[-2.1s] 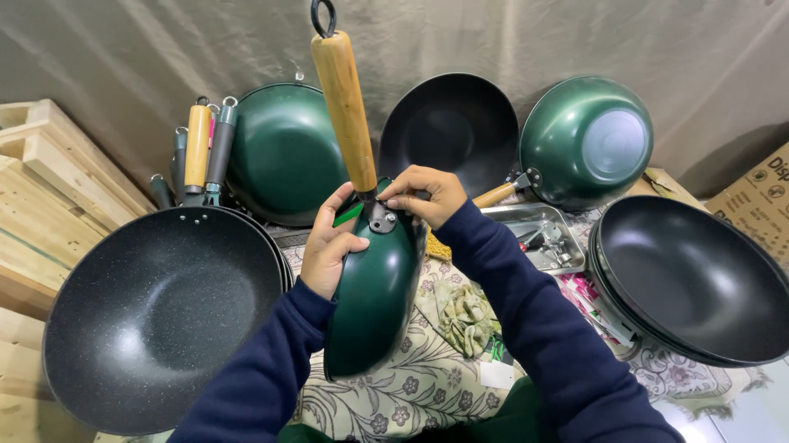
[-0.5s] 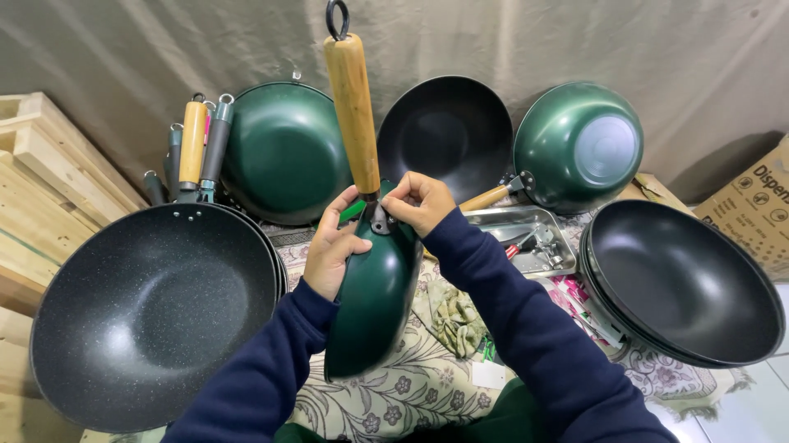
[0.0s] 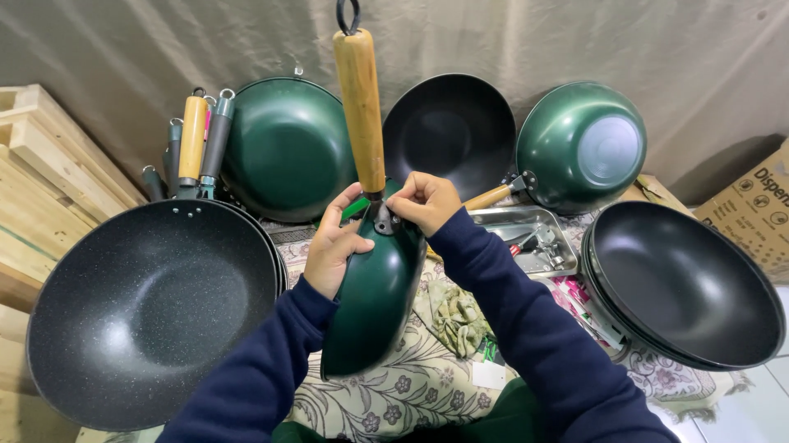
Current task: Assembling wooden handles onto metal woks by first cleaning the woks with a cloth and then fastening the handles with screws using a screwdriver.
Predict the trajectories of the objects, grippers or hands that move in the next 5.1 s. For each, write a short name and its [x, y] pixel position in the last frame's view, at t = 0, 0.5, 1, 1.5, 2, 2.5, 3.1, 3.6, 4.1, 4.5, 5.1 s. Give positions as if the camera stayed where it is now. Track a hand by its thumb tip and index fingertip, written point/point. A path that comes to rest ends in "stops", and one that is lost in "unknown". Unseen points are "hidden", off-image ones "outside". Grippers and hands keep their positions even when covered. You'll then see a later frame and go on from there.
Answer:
green wok with wooden handle: [371, 293] [390, 303] [390, 281] [400, 301] [394, 307] stops
small silver screw: hidden hidden hidden hidden hidden hidden hidden [490, 268] [467, 272] [468, 289] [467, 288]
left hand: [366, 243]/[353, 190] [396, 267]/[381, 209] [457, 294]/[445, 240] [488, 343]/[501, 293] [488, 343]/[500, 302] [514, 321]/[525, 311] [520, 319]/[521, 308] [488, 270]/[491, 268] [465, 269]/[464, 274] [469, 293]/[462, 290] [469, 293]/[465, 292]
right hand: [389, 203]/[393, 202] [401, 229]/[409, 211] [490, 224]/[498, 188] [543, 249]/[549, 240] [525, 261]/[536, 258] [523, 313]/[522, 309] [529, 297]/[523, 301] [500, 267]/[504, 259] [470, 277]/[474, 265] [480, 303]/[483, 298] [480, 304]/[479, 295]

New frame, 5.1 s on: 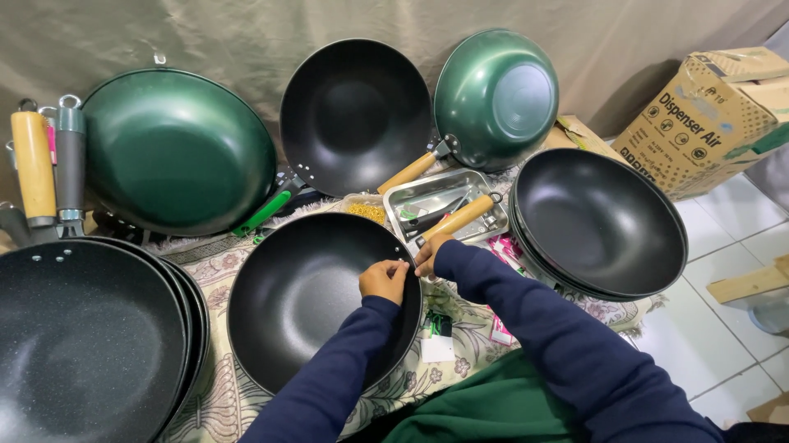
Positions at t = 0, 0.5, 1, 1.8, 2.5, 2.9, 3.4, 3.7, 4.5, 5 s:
left hand: [405, 267]/[401, 267] [402, 270]/[401, 267] [404, 269]/[402, 268] [405, 273]/[404, 269] [418, 264]/[421, 255] [458, 282]/[451, 279] [457, 280]/[449, 277] [457, 280]/[450, 277] [454, 275]/[454, 266] [453, 276]/[451, 266]
right hand: [418, 276]/[417, 266] [418, 275]/[416, 267] [410, 274]/[416, 266] [411, 274]/[417, 266] [459, 265]/[458, 262] [466, 263]/[464, 266] [475, 273]/[472, 273] [494, 291]/[490, 289] [454, 267]/[453, 262] [455, 272]/[448, 266]

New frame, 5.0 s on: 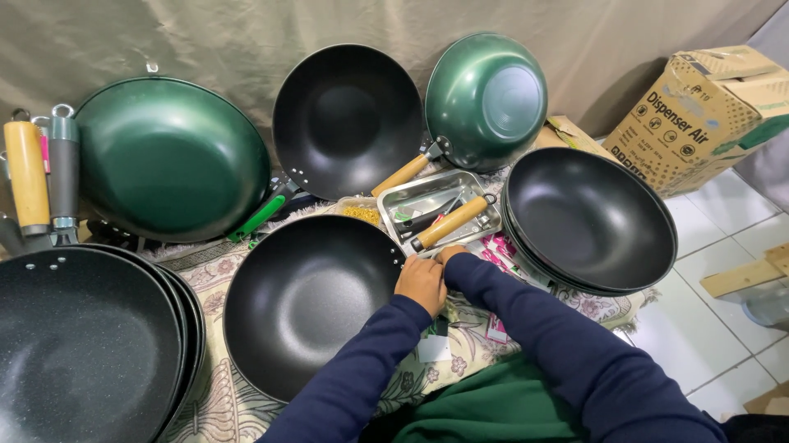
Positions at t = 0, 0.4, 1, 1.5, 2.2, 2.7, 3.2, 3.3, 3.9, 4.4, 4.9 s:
right hand: [446, 274]/[439, 268] [454, 278]/[446, 274] [496, 316]/[488, 312] [503, 324]/[495, 321] [455, 275]/[450, 277] [453, 269]/[449, 272] [451, 274]/[447, 274] [452, 272]/[447, 272] [455, 260]/[447, 257] [446, 255]/[448, 258] [448, 255]/[449, 259]

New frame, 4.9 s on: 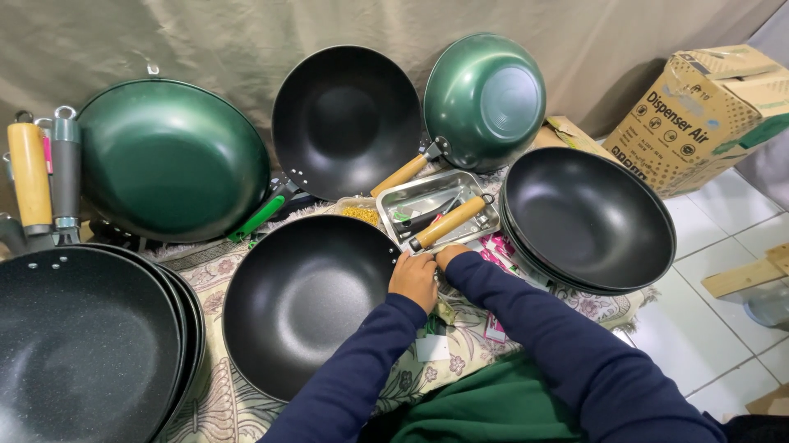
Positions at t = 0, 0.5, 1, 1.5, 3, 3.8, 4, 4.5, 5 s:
green wok with wooden handle: [317, 305] [317, 305] [316, 311] [310, 312] [303, 334] [304, 331] [304, 331] [301, 331] [300, 322]
left hand: [435, 277]/[436, 264] [420, 272]/[419, 234] [416, 268]/[415, 236] [405, 262]/[410, 243] [274, 233]/[273, 217] [272, 237]/[271, 210] [268, 235]/[267, 210] [270, 235]/[270, 220] [273, 232]/[260, 226]
right hand: [447, 258]/[448, 261] [451, 262]/[452, 264] [455, 264]/[454, 257] [449, 252]/[449, 243] [275, 263]/[268, 266] [289, 257]/[288, 248] [290, 256]/[287, 245] [286, 260]/[286, 250] [290, 251]/[287, 243]

